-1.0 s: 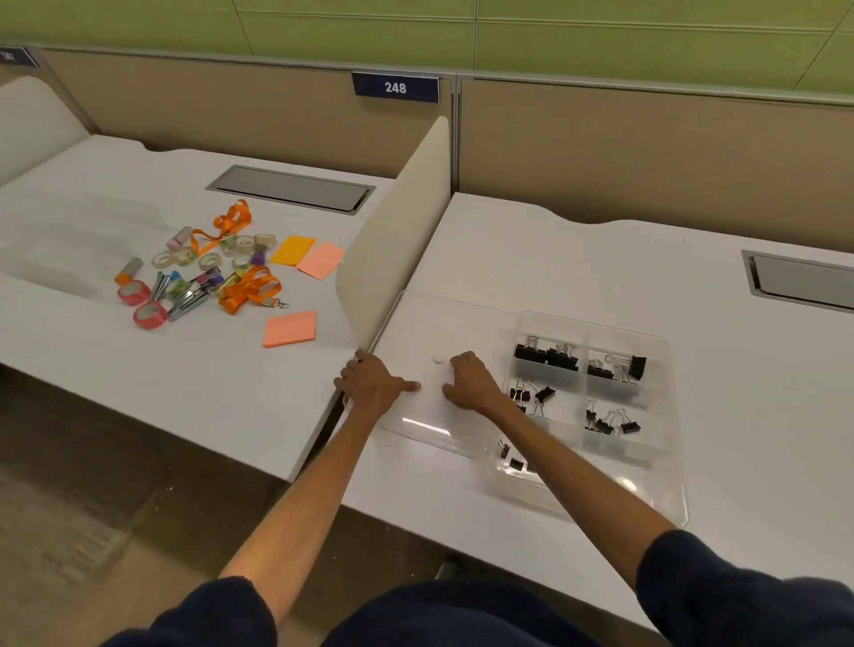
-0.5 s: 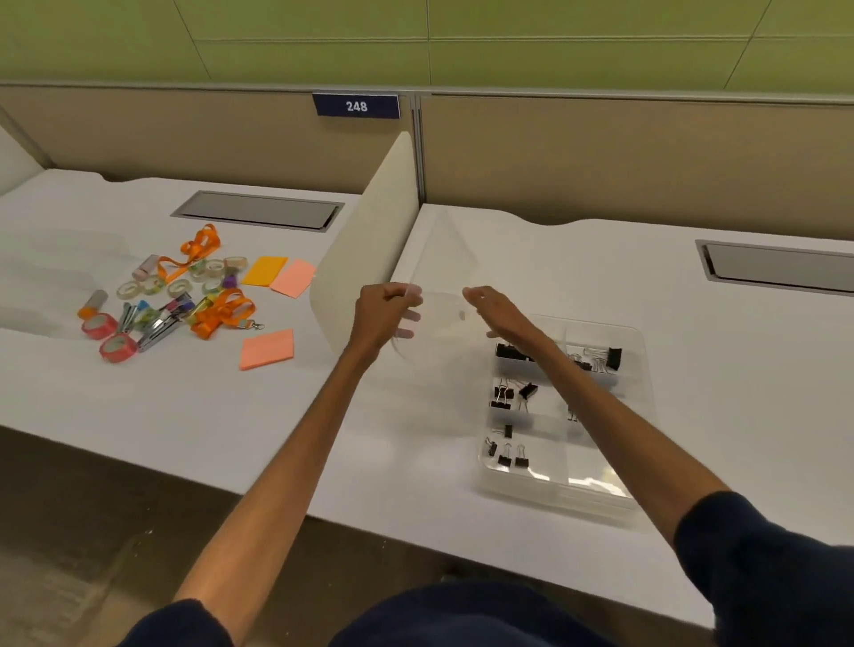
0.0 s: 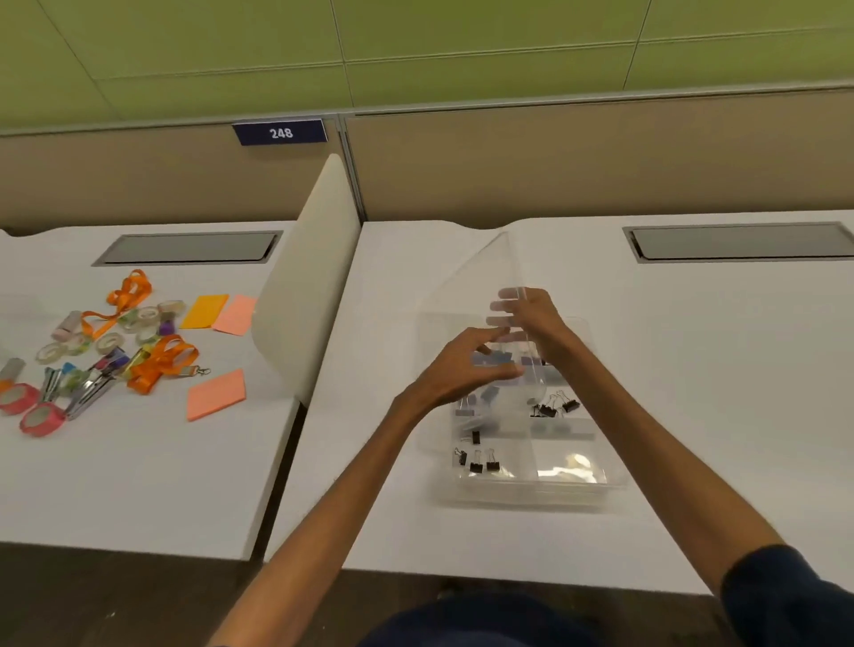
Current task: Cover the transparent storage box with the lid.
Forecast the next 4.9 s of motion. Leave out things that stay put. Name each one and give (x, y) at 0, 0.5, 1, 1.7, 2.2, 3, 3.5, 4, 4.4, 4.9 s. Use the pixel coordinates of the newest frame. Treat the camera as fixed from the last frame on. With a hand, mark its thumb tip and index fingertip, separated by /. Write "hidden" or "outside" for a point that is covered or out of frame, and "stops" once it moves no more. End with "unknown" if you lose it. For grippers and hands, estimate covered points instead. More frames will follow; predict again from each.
clear plastic lid with orange dot: (478, 334) (535, 382) (535, 393) (535, 393) (526, 389) (526, 398) stops
left hand: (520, 365)/(513, 327) (479, 394)/(449, 384) (463, 393)/(447, 376) (471, 377)/(446, 368) (464, 369)/(444, 358) (460, 401)/(445, 401) (455, 402)/(447, 407) (456, 333)/(446, 346) (456, 319)/(453, 340) (457, 324)/(450, 344)
right hand: (504, 302)/(499, 298) (588, 357)/(598, 352) (593, 374)/(607, 369) (615, 374)/(613, 395) (603, 377)/(597, 392) (601, 394)/(604, 405) (609, 411)/(607, 428) (607, 411)/(606, 423) (606, 410)/(605, 418) (595, 374)/(605, 382)

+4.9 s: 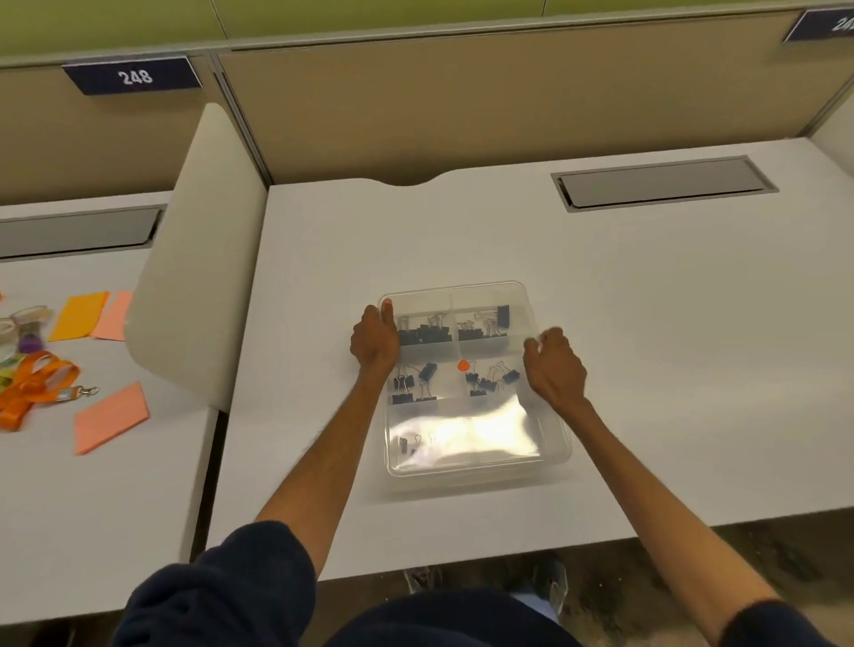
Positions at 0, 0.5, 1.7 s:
left hand: (385, 302)/(381, 323) (379, 300)/(388, 324) (438, 313)/(417, 286)
right hand: (531, 340)/(542, 346) (516, 281)/(522, 324) (467, 303)/(495, 275)

